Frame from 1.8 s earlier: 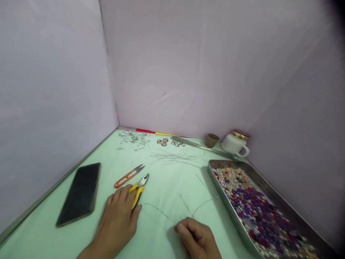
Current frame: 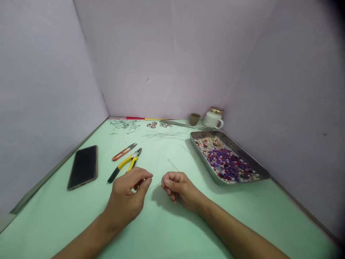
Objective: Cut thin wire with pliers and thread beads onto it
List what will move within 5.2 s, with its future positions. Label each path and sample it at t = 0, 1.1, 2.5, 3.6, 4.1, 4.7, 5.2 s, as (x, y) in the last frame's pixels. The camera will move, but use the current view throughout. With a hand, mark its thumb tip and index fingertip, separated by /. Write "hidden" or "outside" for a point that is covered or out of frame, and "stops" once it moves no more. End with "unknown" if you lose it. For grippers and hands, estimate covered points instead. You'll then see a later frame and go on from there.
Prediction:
thin wire strands: (157, 185) (158, 184) (152, 182) (155, 191) (158, 191) (161, 185) (163, 187)
left hand: (150, 180)/(153, 181) (158, 184)/(156, 183) (153, 182)/(150, 187) (155, 193)/(154, 196) (157, 193)/(158, 200) (158, 189)/(163, 191) (164, 189)/(164, 189)
right hand: (164, 180)/(164, 187) (182, 171)/(182, 174) (158, 192)/(162, 198) (167, 183)/(165, 181) (157, 192)/(159, 191) (162, 184)/(162, 181) (164, 182)/(163, 180)

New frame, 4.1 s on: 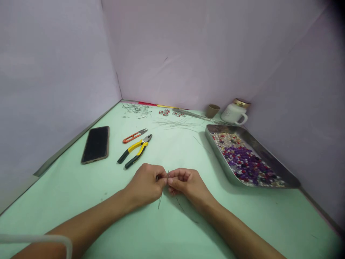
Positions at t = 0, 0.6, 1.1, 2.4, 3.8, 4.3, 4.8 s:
thin wire strands: (167, 178) (171, 173) (173, 176) (174, 174) (173, 176) (174, 175) (175, 173)
left hand: (165, 180)/(166, 187) (168, 176)/(172, 179) (173, 178)/(173, 178) (173, 179)/(172, 183) (171, 179)/(170, 184) (172, 180)/(173, 186) (171, 180)/(170, 184)
right hand: (166, 180)/(167, 179) (173, 173)/(172, 169) (175, 171)/(173, 168) (176, 169)/(174, 167) (175, 170)/(173, 168) (180, 167)/(175, 167) (179, 166)/(176, 167)

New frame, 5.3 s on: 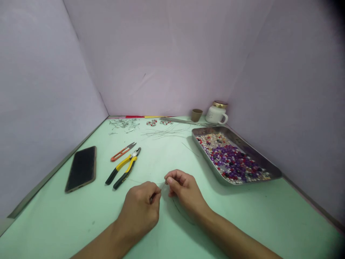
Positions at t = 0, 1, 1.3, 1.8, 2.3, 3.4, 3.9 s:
thin wire strands: (163, 185) (163, 184) (163, 186) (163, 189) (161, 186) (175, 170) (177, 168)
left hand: (158, 193)/(159, 201) (157, 185)/(158, 189) (165, 188)/(165, 190) (164, 193)/(163, 198) (162, 190)/(160, 193) (130, 169)/(126, 161) (125, 179)/(127, 174)
right hand: (167, 178)/(166, 180) (165, 178)/(167, 182) (163, 181)/(163, 184) (163, 185)/(164, 189) (162, 183)/(162, 181) (176, 165)/(178, 171) (178, 163)/(180, 168)

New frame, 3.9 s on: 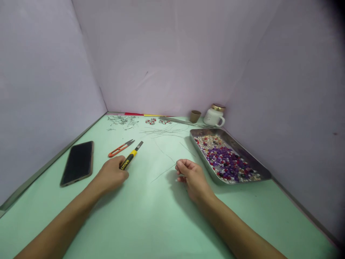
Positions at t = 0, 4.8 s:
yellow and black pliers: (130, 158) (153, 185)
left hand: (123, 174)/(125, 170) (135, 214)/(154, 202)

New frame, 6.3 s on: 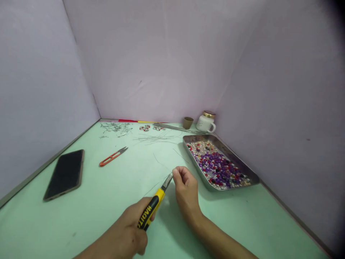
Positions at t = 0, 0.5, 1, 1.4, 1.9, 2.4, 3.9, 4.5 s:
yellow and black pliers: (155, 201) (155, 198) (155, 197) (154, 198) (153, 196) (143, 194) (148, 196) (149, 196)
left hand: (135, 241)/(149, 217) (139, 236)/(151, 219) (139, 233)/(152, 217) (142, 230)/(154, 217) (142, 230)/(150, 214) (125, 225)/(137, 215) (133, 230)/(148, 213) (133, 228)/(148, 211)
right hand: (175, 169)/(174, 176) (173, 170)/(173, 178) (173, 170)/(173, 178) (173, 170)/(173, 179) (172, 170)/(172, 179) (167, 171)/(167, 177) (169, 171)/(171, 180) (169, 172)/(172, 180)

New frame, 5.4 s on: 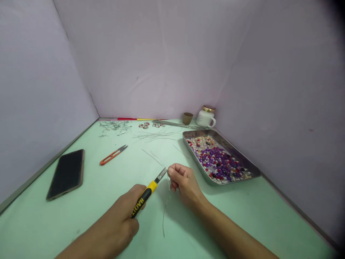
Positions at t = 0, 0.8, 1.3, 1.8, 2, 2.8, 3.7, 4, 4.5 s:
yellow and black pliers: (148, 192) (150, 193) (150, 189) (128, 163) (124, 163) (118, 167) stops
thin wire strands: (167, 171) (167, 172) (165, 169) (167, 183) (157, 197) (148, 196) (151, 198) (149, 196) (148, 200)
left hand: (132, 223)/(147, 208) (134, 223)/(147, 209) (137, 218)/(150, 204) (127, 177)/(127, 175) (127, 169)/(125, 166) (146, 200)/(147, 202) (144, 204)/(146, 198) (143, 202)/(146, 197) (146, 199)/(146, 204)
right hand: (168, 169)/(172, 177) (168, 170)/(171, 177) (168, 167)/(168, 173) (167, 174)/(168, 177) (157, 194)/(159, 196) (152, 198)/(153, 198) (154, 206)/(155, 209) (151, 206)/(152, 207) (149, 209)/(152, 213)

